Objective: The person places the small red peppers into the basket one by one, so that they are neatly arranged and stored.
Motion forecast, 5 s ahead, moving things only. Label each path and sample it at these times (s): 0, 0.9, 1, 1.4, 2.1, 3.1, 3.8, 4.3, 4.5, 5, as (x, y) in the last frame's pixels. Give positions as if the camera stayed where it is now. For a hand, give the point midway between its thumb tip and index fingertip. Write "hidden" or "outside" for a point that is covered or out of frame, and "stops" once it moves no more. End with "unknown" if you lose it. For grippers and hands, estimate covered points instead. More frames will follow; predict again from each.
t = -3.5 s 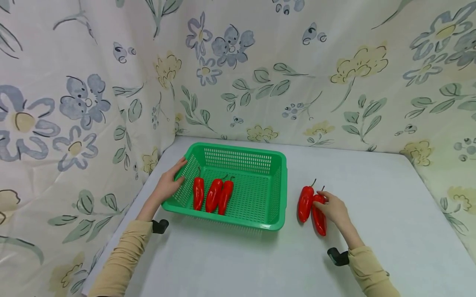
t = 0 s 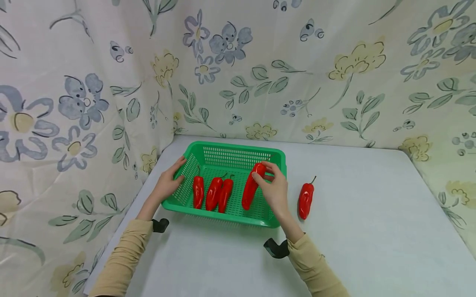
small red pepper: (252, 186) (238, 195) stops
right hand: (257, 168) (239, 179) (239, 180) (238, 187) (243, 185) (277, 171) (319, 172) (310, 185) (307, 188) (307, 190)

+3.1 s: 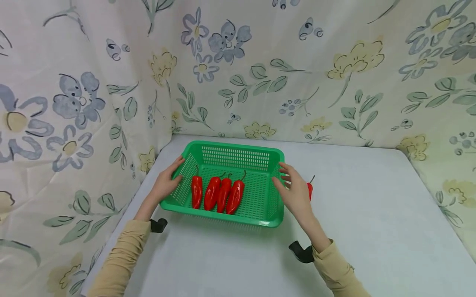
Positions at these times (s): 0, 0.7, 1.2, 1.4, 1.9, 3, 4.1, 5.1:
small red pepper: (309, 192) (309, 192) (309, 192) (304, 200) (304, 201) (309, 191) (265, 182) (251, 198)
right hand: (276, 171) (318, 172) (308, 185) (306, 187) (306, 189) (313, 176) (266, 165) (249, 184)

